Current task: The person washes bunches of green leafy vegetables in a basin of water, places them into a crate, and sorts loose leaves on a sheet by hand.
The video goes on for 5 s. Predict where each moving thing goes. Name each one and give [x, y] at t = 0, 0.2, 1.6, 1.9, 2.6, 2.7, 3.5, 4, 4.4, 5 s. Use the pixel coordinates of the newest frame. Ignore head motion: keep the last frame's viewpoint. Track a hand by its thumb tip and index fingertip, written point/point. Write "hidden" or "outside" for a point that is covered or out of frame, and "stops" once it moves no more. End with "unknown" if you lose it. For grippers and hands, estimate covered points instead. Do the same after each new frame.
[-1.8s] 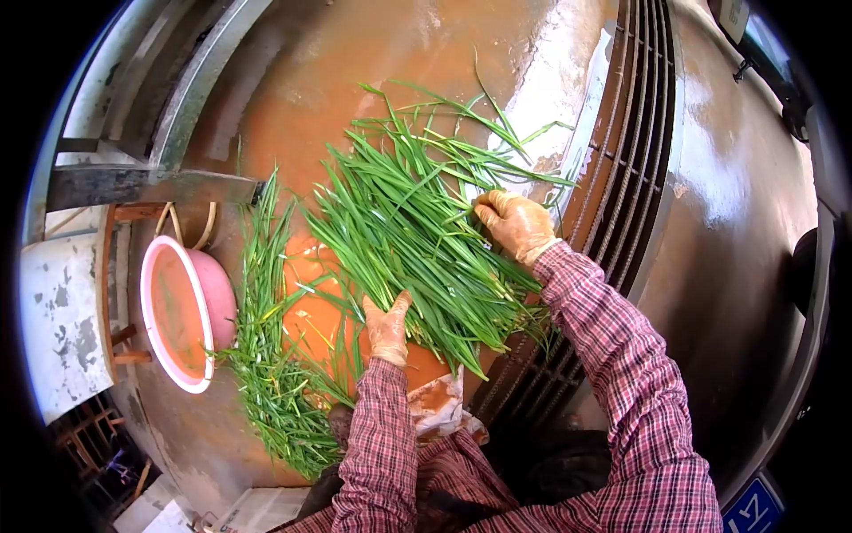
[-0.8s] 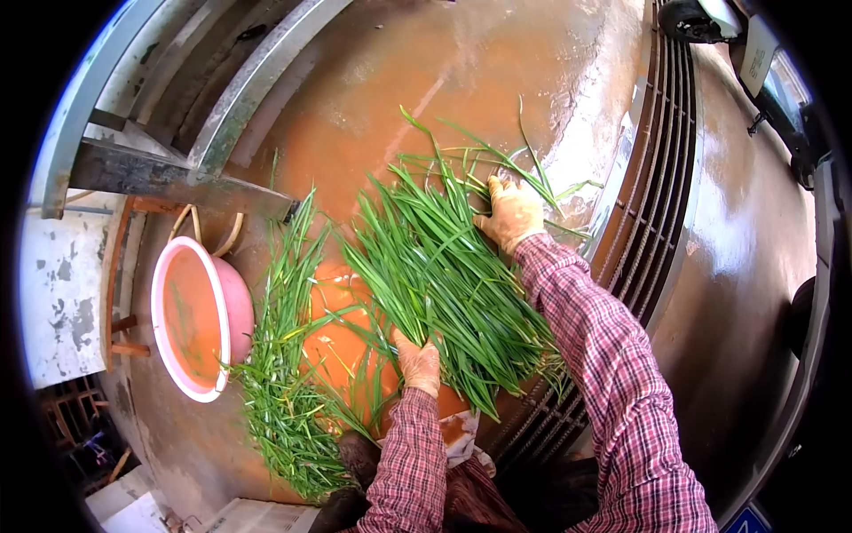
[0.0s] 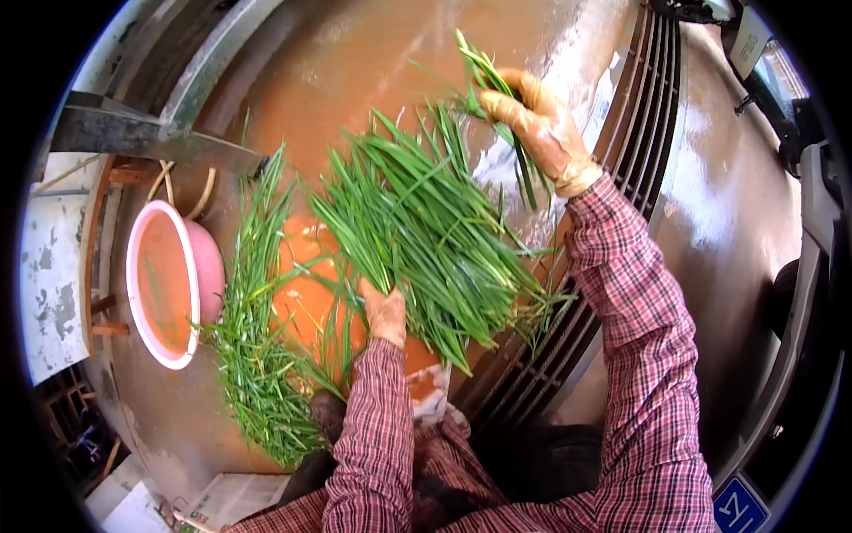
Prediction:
large bunch of green chives: [419, 240] [423, 256] [416, 243] [409, 244] [432, 200] [439, 205] [427, 189] [425, 240] [439, 180] [280, 251]
handful of stray chive leaves: [499, 107] [413, 187] hidden hidden hidden hidden hidden hidden hidden hidden
left hand: [402, 282]/[365, 268] [403, 281]/[364, 264] [411, 261]/[392, 253] [423, 286]/[401, 251] [404, 264]/[402, 237] [405, 271]/[400, 240] [454, 277]/[446, 244] [438, 294]/[436, 274] [429, 217]/[423, 183] [305, 416]/[286, 253]
right hand: [486, 105]/[480, 90] [430, 201]/[420, 189] [434, 263]/[443, 251] [431, 299]/[431, 246] [466, 274]/[454, 230] [479, 270]/[459, 234] [438, 261]/[440, 195] [474, 336]/[456, 252] [429, 246]/[439, 204] [286, 411]/[306, 307]

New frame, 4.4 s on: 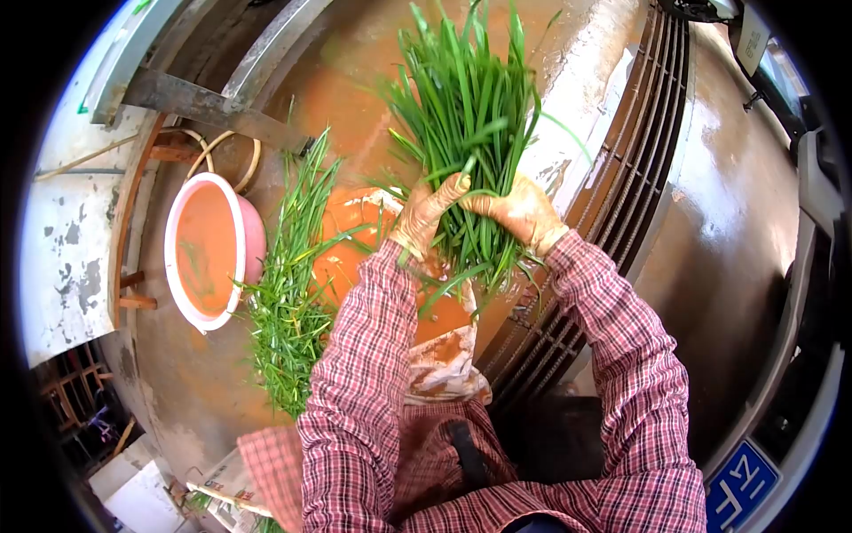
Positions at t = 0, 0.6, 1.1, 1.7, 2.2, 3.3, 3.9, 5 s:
large bunch of green chives: [473, 153] [361, 181] [97, 455] [82, 336] [229, 287] [131, 251] [83, 294] [120, 491]
left hand: [465, 179]/[458, 158] [379, 284]/[359, 189] unknown
right hand: [464, 205]/[471, 175] [355, 296]/[369, 234] [117, 432]/[104, 386] [82, 303]/[79, 294] [228, 262]/[209, 250] [151, 261]/[145, 251] [96, 267]/[95, 265] [117, 494]/[116, 475]

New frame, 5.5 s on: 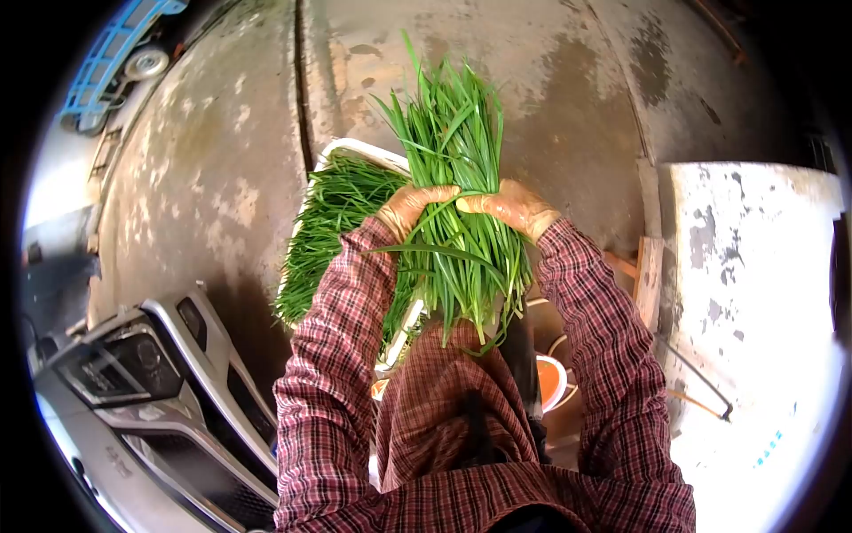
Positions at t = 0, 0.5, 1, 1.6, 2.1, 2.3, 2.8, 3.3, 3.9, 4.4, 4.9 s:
large bunch of green chives: [458, 193] [398, 201] [305, 285] [327, 456] [423, 465] [443, 455] [502, 429] [527, 389] [519, 363] [525, 385] [523, 372]
left hand: [454, 186]/[461, 188] [396, 195]/[411, 188] [334, 307]/[325, 288] [334, 444]/[331, 429] [428, 475]/[423, 458] [458, 464]/[453, 448] [509, 431]/[504, 422] [530, 391]/[527, 384] [533, 383]/[521, 378] [524, 384]/[523, 382] [540, 389]/[527, 381]
right hand: [462, 204]/[466, 199] [412, 227]/[415, 200] [344, 348]/[348, 311] [361, 475]/[320, 432] [425, 465]/[411, 452] [439, 461]/[433, 446] [497, 432]/[491, 421] [528, 392]/[507, 388] [521, 377]/[514, 374] [522, 384]/[515, 383] [527, 382]/[509, 380]

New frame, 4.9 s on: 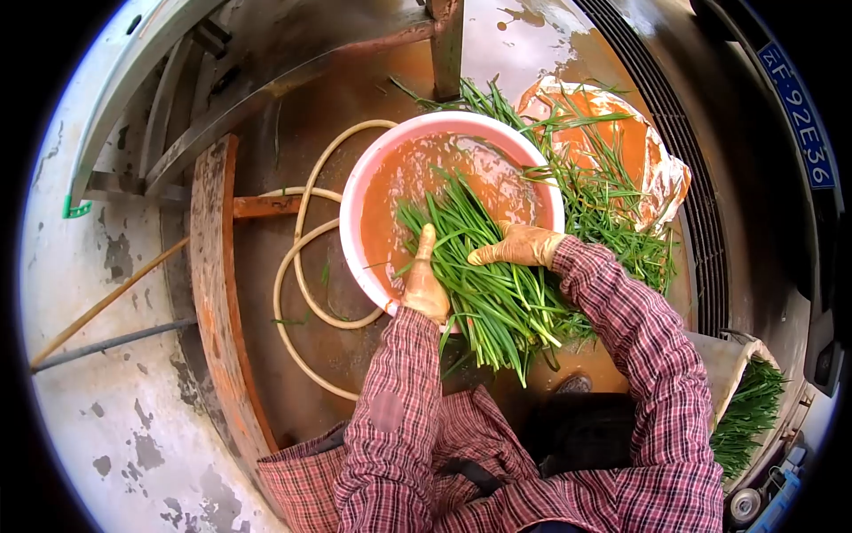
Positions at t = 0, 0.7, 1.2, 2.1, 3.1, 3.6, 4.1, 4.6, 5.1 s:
large bunch of green chives: [479, 273] [466, 249] [422, 178] [396, 219] [357, 226] [372, 227] [394, 251] [366, 261] [370, 251]
left hand: [424, 230]/[455, 234] [439, 212]/[452, 203] [466, 171]/[448, 149] [302, 226]/[321, 213] [260, 234]/[265, 219] [263, 240]/[274, 228] [288, 258]/[298, 242] [274, 260]/[272, 247] [276, 256]/[282, 247]
right hand: [472, 261]/[495, 227] [462, 261]/[468, 213] [463, 214]/[447, 173] [454, 283]/[454, 235] [664, 205]/[655, 205] [587, 292]/[588, 250] [498, 235]/[480, 204] [582, 203]/[564, 205] [511, 251]/[502, 243]

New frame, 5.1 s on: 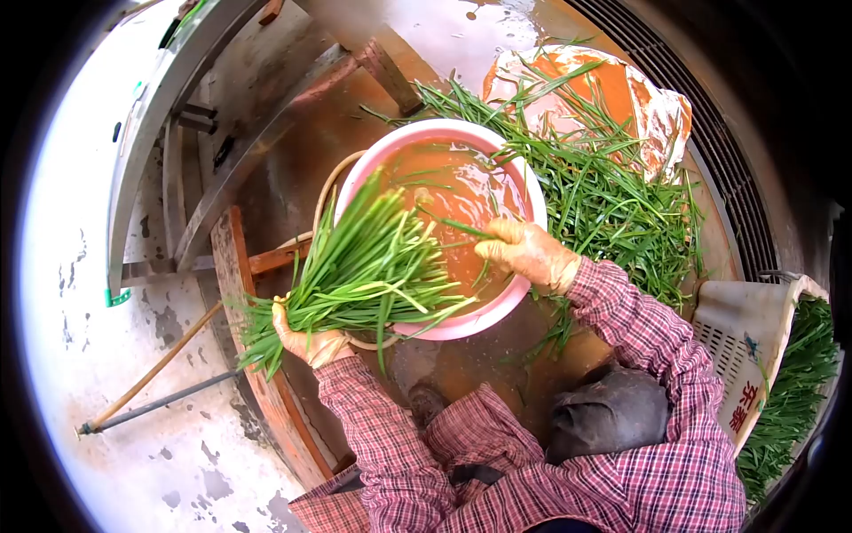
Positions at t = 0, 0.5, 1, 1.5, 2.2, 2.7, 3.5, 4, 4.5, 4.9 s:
large bunch of green chives: [357, 280] [375, 294] [348, 326] [351, 329] [346, 307] [315, 304] [448, 141] hidden [749, 493] [725, 490]
left hand: [276, 303]/[280, 295] [294, 316]/[302, 287] [272, 353]/[252, 314] [300, 355]/[271, 311] [320, 304]/[300, 268] [238, 323]/[224, 289] [592, 241]/[573, 163] [555, 143]/[555, 98] [566, 180]/[568, 162] [572, 246]/[576, 218]
right hand: [479, 248]/[474, 241] [444, 288]/[423, 248] [524, 183]/[510, 196] [458, 267]/[462, 259] [442, 302]/[434, 286] [614, 128]/[603, 120] [529, 275]/[568, 171] unknown

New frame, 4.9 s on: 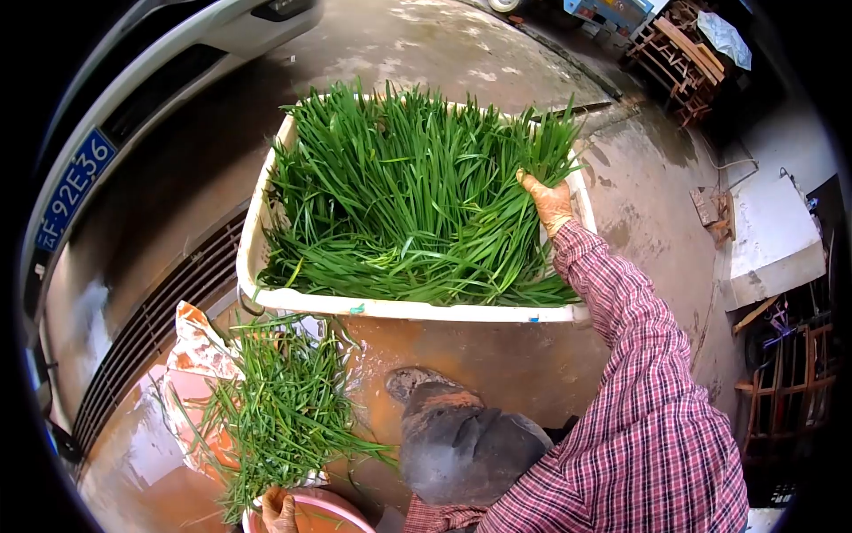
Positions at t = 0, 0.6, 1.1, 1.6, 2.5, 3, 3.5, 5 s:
large bunch of green chives: [513, 207] [490, 212] [505, 203] [520, 238] [474, 280] hidden hidden hidden
small clump of wet chive scraps: hidden hidden hidden hidden [315, 524] [315, 524] [315, 524] [285, 477]
left hand: [289, 497]/[274, 487] [295, 487]/[281, 479] [294, 461]/[283, 451] [301, 466]/[288, 456] [310, 448]/[296, 459] [326, 476]/[322, 480] outside/[274, 532] [272, 509]/[266, 502]
right hand: [522, 175]/[525, 167] [499, 178]/[500, 161] [514, 163]/[519, 152] [544, 214]/[560, 218] [296, 386]/[280, 359] [278, 345]/[282, 327] [251, 457]/[241, 443] [264, 506]/[258, 499]

